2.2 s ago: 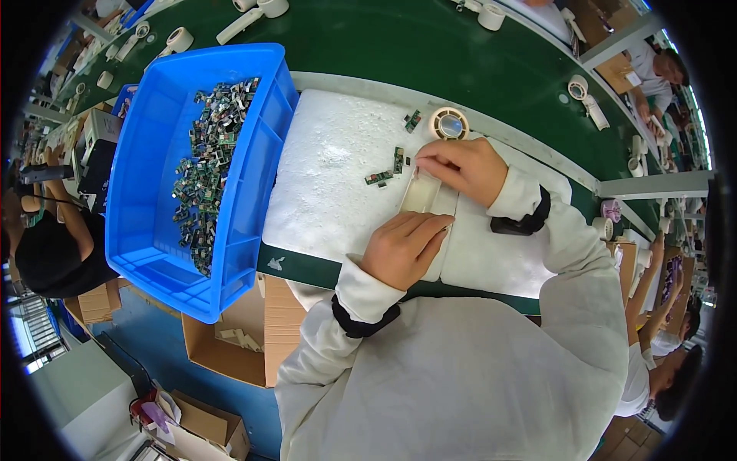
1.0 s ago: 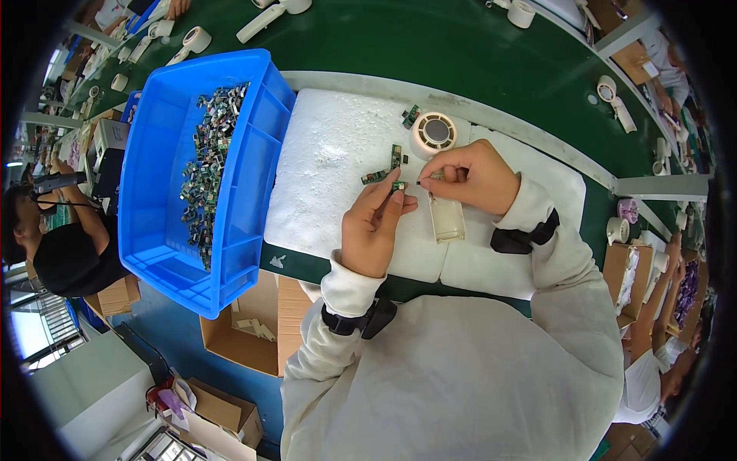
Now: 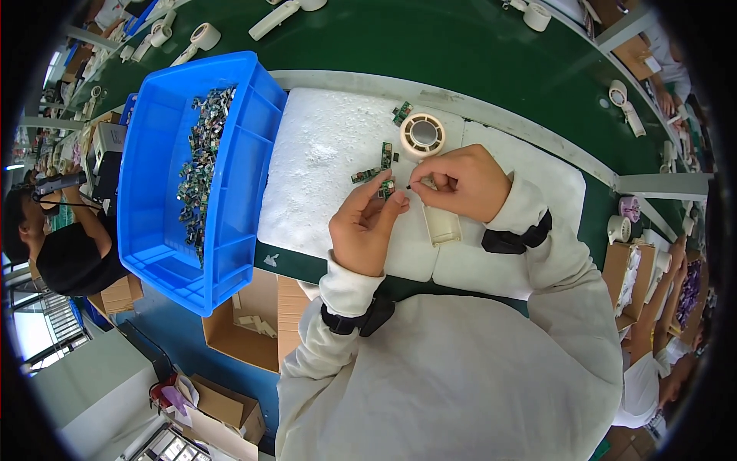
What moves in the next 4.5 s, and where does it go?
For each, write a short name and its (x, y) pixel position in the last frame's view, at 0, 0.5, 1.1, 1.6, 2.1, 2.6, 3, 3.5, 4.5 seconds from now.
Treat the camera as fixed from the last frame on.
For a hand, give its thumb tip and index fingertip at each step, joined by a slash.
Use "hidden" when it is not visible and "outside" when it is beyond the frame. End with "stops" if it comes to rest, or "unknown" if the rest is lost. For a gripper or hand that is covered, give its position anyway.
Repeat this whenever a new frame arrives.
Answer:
white handheld fan housing: (433, 182) (429, 186) (427, 192) (419, 186) (421, 185) (417, 184) (420, 181) (428, 181) (432, 184)
small green circuit board: (387, 188) (399, 191) (405, 200) (399, 189) (404, 190) (400, 189) (402, 190) (405, 196) (408, 196)
left hand: (397, 199)/(390, 173) (396, 200)/(395, 178) (399, 213)/(404, 192) (395, 201)/(396, 179) (400, 203)/(401, 182) (396, 200)/(397, 179) (398, 199)/(399, 180) (400, 203)/(401, 184) (402, 206)/(404, 185)
right hand: (421, 191)/(417, 185) (419, 194)/(415, 185) (417, 197)/(414, 189) (431, 205)/(416, 201) (420, 202)/(418, 191) (423, 206)/(411, 198) (426, 203)/(418, 194) (429, 191)/(426, 177) (428, 196)/(427, 188)

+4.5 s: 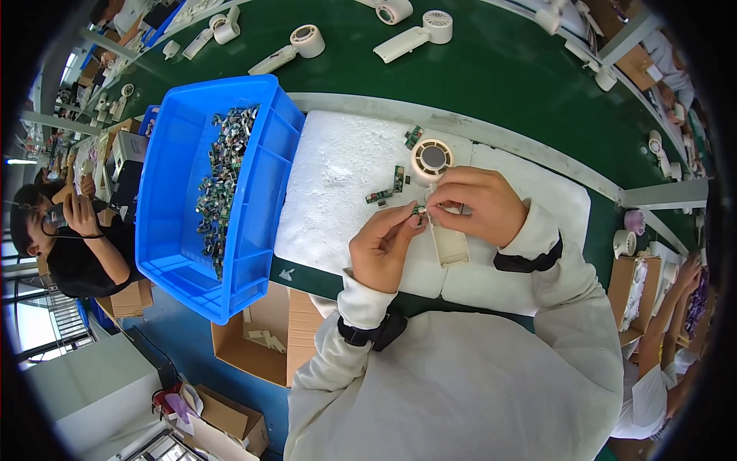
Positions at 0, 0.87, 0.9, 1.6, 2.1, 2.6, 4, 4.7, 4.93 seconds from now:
white handheld fan housing: (441, 203) (483, 153) (492, 137) (624, 106) stops
white handheld fan housing: (417, 37) (417, 37) (417, 37) (466, 44) (472, 193) (472, 209) (465, 219) (479, 216) (487, 215)
small green circuit board: (419, 214) (485, 114) (487, 111) hidden hidden hidden hidden hidden hidden
small green circuit board: (379, 196) (379, 196) (379, 196) (385, 231) (415, 223) (440, 243) (423, 211) (422, 215) (419, 210)
left hand: (414, 225)/(415, 204) (393, 211)/(391, 186) (389, 209)/(388, 185) (373, 230)/(374, 222) (404, 223)/(407, 208) (437, 254)/(438, 229) (426, 223)/(427, 198) (429, 227)/(421, 200) (423, 224)/(413, 199)
right hand: (438, 215)/(437, 207) (483, 152)/(476, 144) (501, 128)/(491, 124) (467, 36)/(485, 22) (462, 163)/(473, 144) (468, 211)/(461, 191) (443, 218)/(441, 208) (446, 224)/(444, 216) (448, 221)/(447, 210)

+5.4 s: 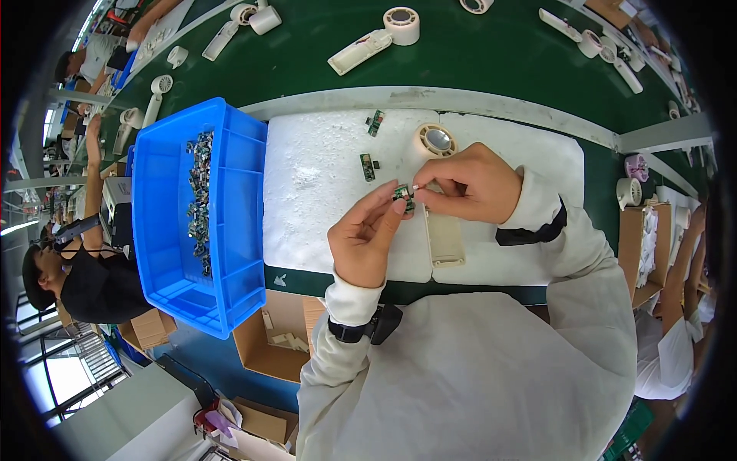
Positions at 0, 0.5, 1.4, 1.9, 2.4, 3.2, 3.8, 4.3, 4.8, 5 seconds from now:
white handheld fan housing: (441, 198) (451, 199) (413, 205) (392, 200) (402, 203) (416, 198) outside stops
white handheld fan housing: (375, 41) (375, 41) (375, 41) (375, 41) (375, 41) (375, 41) (490, 47) (472, 67) (379, 198) (381, 193)
small green circuit board: (403, 196) (405, 209) (412, 211) (401, 192) (405, 191) (398, 182) hidden hidden hidden hidden
small green circuit board: (367, 167) (367, 167) (367, 167) (367, 167) (367, 167) (367, 167) (371, 183) (374, 195) stops
left hand: (399, 208)/(394, 183) (400, 220)/(402, 197) (406, 221)/(411, 203) (396, 202)/(395, 183) (403, 203)/(401, 181) (392, 199)/(386, 170) (374, 196)/(371, 181) (377, 207)/(375, 184) (425, 237)/(431, 221) (426, 236)/(432, 219)
right hand: (424, 200)/(420, 191) (422, 214)/(419, 204) (424, 216)/(424, 204) (423, 197)/(414, 186) (428, 193)/(423, 184) (422, 180)/(423, 172) (502, 36)/(502, 10) (493, 65)/(486, 36) (412, 186)/(394, 165) (405, 189)/(395, 177)

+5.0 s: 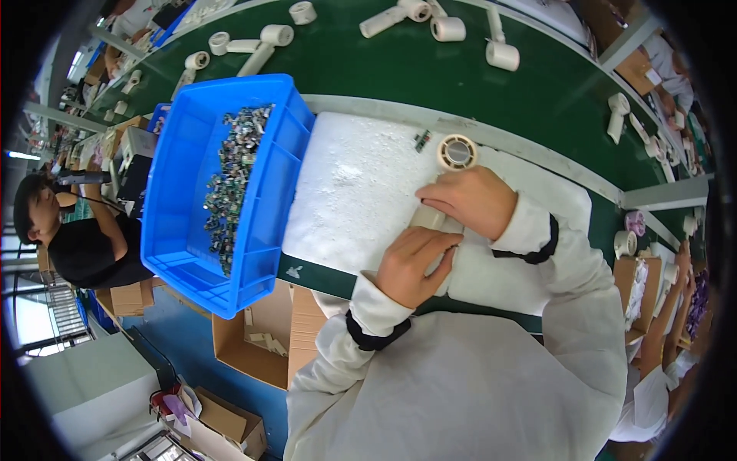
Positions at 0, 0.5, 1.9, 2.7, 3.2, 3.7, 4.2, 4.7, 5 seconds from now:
white handheld fan housing: (440, 196) (454, 190) (432, 212) (443, 218) (438, 214) (439, 216) (442, 211) (470, 181) (534, 78)
small green circuit board: (412, 204) (414, 203) (403, 214) (400, 214) (409, 218) (413, 221) (416, 214) (450, 165) (527, 62)
left hand: (447, 252)/(457, 236) (417, 220)/(417, 200) (397, 221)/(399, 204) (390, 220)/(390, 203) (405, 225)/(405, 207) (410, 232)/(411, 212) (410, 229)/(409, 204) (415, 191)/(416, 161) (421, 159)/(425, 139)
right hand: (434, 206)/(426, 194) (433, 199)/(433, 195) (437, 234)/(419, 223) (417, 233)/(423, 227) (429, 227)/(430, 217) (430, 223)/(428, 213) (428, 221)/(429, 213) (467, 164)/(461, 151) (540, 72)/(535, 71)

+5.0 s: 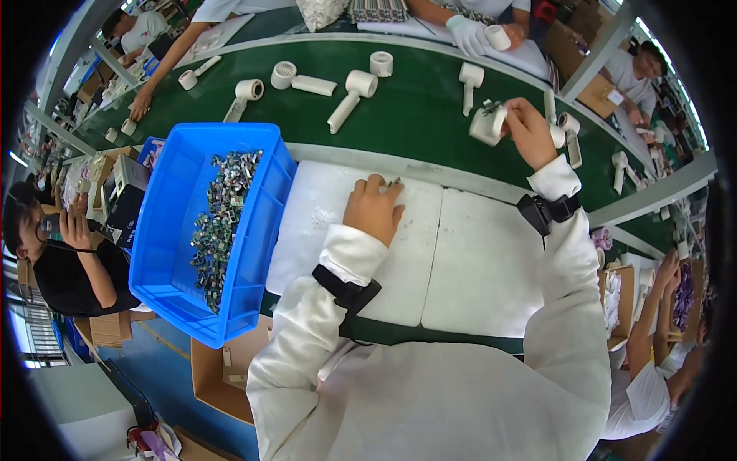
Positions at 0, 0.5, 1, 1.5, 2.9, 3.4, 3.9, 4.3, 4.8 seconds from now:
white handheld fan housing: (489, 123) (504, 147) stops
white handheld fan housing: (470, 85) (480, 87) (439, 162) (383, 237) (383, 237) (378, 258) (372, 250) (378, 250) (380, 252)
small green circuit board: (488, 107) (498, 116) (508, 125) hidden hidden hidden hidden hidden hidden
small green circuit board: (393, 186) (369, 261) (371, 263) (380, 280) (392, 296) (386, 302) (370, 285) (360, 260) (364, 264)
round white fan head shell: (381, 63) (381, 63) (381, 63) (381, 63) (580, 255) (573, 255) stops
left hand: (393, 202)/(397, 184) (362, 272)/(369, 260) (367, 276)/(366, 259) (378, 286)/(379, 266) (392, 300)/(398, 284) (387, 302)/(390, 287) (374, 293)/(373, 275) (362, 270)/(358, 252) (362, 272)/(360, 254)
right hand: (502, 115)/(497, 114) (479, 103)/(489, 104) (438, 189)/(447, 174) (409, 144)/(402, 127) (587, 254)/(590, 231) (397, 265)/(380, 254) (383, 261)/(377, 251) (380, 263)/(375, 255) (380, 266)/(375, 258)

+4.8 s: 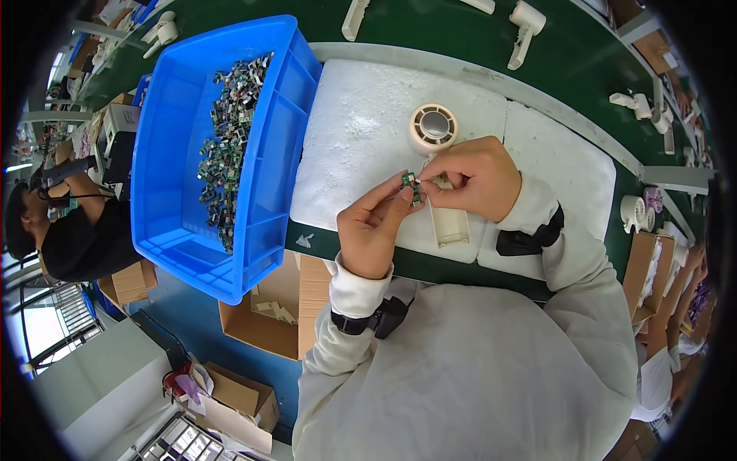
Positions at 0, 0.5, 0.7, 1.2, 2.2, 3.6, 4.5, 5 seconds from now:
white handheld fan housing: (442, 177) (440, 180) (437, 178) (447, 184) (434, 170) (442, 178) (435, 175) outside
white handheld fan housing: (479, 3) (479, 3) (479, 3) (479, 3) (479, 3) (479, 3) (479, 3) (553, 38)
small green circuit board: (411, 187) (409, 190) (407, 188) (411, 203) (411, 182) (420, 191) (409, 195) outside
left hand: (409, 197)/(405, 175) (405, 199)/(404, 177) (401, 196)/(402, 174) (401, 211)/(410, 192) (409, 190)/(404, 170) (418, 200)/(415, 178) (268, 226)/(245, 188) (248, 219)/(239, 182)
right hand: (432, 191)/(426, 181) (430, 193)/(426, 184) (427, 189)/(422, 180) (426, 202)/(423, 191) (431, 177)/(429, 165) (445, 186)/(439, 176) (428, 150)/(407, 112) (517, 4)/outside

